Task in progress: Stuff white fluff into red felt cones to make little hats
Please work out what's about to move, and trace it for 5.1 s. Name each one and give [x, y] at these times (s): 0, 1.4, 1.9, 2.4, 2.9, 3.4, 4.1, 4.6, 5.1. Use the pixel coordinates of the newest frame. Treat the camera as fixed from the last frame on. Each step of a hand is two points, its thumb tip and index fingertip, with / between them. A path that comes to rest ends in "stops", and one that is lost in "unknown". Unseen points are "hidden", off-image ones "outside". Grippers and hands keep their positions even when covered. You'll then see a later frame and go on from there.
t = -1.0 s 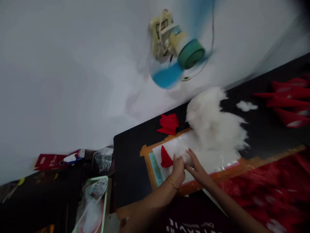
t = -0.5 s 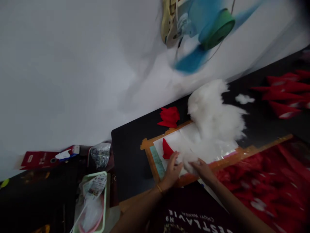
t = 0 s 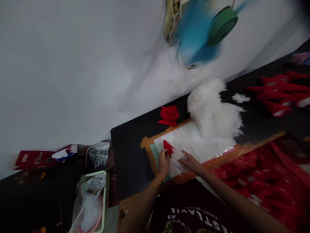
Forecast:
red felt cone: [168, 148] [178, 148] [170, 145] [166, 141] [162, 141] [165, 141] [172, 138] [167, 138] [169, 140]
wad of white fluff: [178, 159] hidden hidden hidden [171, 143] hidden hidden [172, 148] [175, 146]
left hand: [168, 154]/[169, 151] [180, 159]/[183, 156] [168, 138]/[165, 135] [165, 134]/[163, 133] [159, 135]/[163, 134] [170, 139]/[163, 135] [173, 147]/[169, 137] [163, 134]/[168, 133] [164, 134]/[171, 135]
right hand: [179, 161]/[176, 156] [177, 153]/[177, 151] [174, 146]/[176, 143] [168, 146]/[162, 141] [174, 147]/[171, 138] [171, 147]/[167, 144] [183, 143]/[180, 145] [179, 150]/[173, 148] [176, 149]/[172, 149]

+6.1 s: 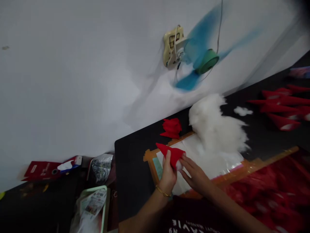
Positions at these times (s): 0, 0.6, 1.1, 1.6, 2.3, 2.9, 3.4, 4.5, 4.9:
red felt cone: [171, 153] [169, 156] [172, 157] [172, 158] [176, 160] [178, 158] [184, 153] [179, 154] [181, 155]
left hand: [169, 150]/[170, 149] [167, 150]/[170, 151] [174, 153]/[175, 152] [175, 154]/[175, 155] [183, 160]/[178, 158] [179, 153]/[179, 153] [172, 151]/[174, 149] [179, 148]/[171, 142] [190, 158]/[176, 143]
right hand: [184, 170]/[178, 161] [186, 159]/[185, 152] [184, 162]/[179, 156] [188, 163]/[186, 159] [183, 172]/[179, 172] [184, 171]/[179, 168] [193, 156]/[189, 158] [189, 162]/[186, 155] [188, 161]/[182, 165]

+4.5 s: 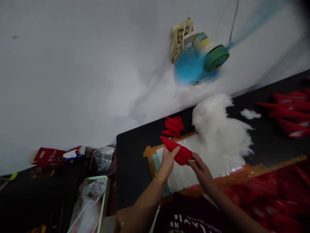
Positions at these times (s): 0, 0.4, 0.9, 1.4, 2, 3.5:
red felt cone: [178, 151] [180, 153] [177, 153] [177, 153] [172, 151] [170, 153]
left hand: [178, 146]/[171, 140] [188, 156]/[176, 141] [180, 148]/[174, 144] [180, 152]/[177, 146] [169, 146]/[171, 146] [167, 148]/[172, 148]
right hand: [187, 160]/[184, 154] [186, 159]/[180, 163] [182, 160]/[179, 154] [185, 151]/[179, 151] [178, 167]/[179, 155] [185, 161]/[181, 153]

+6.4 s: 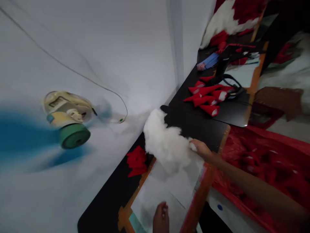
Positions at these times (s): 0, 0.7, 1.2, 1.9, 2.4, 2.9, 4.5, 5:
red felt cone: hidden hidden hidden [135, 162] [124, 191] [128, 219] [152, 214] [152, 214]
wad of white fluff: hidden hidden [205, 173] [161, 171] [151, 177] [151, 177] hidden [155, 199]
left hand: [170, 201]/[168, 194] [178, 161]/[181, 152] [179, 158]/[182, 152] [137, 159]/[133, 156] [113, 196]/[121, 194] [123, 227]/[126, 223] unknown
right hand: [192, 148]/[189, 147] [186, 163]/[182, 153] [201, 172]/[201, 171] [160, 175]/[158, 168] [155, 184]/[153, 175] outside [162, 154]/[164, 151] [156, 200]/[157, 193]

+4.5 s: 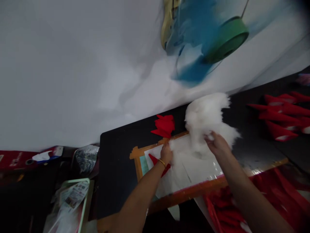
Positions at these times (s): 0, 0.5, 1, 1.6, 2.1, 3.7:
red felt cone: [160, 164] [160, 164] [160, 164] [160, 164] [155, 172] [140, 179]
wad of white fluff: hidden [182, 159] [182, 188] [168, 182] hidden hidden
right hand: [208, 132]/[208, 131] [184, 160]/[183, 156] [181, 194]/[178, 183] [167, 177]/[168, 184] unknown

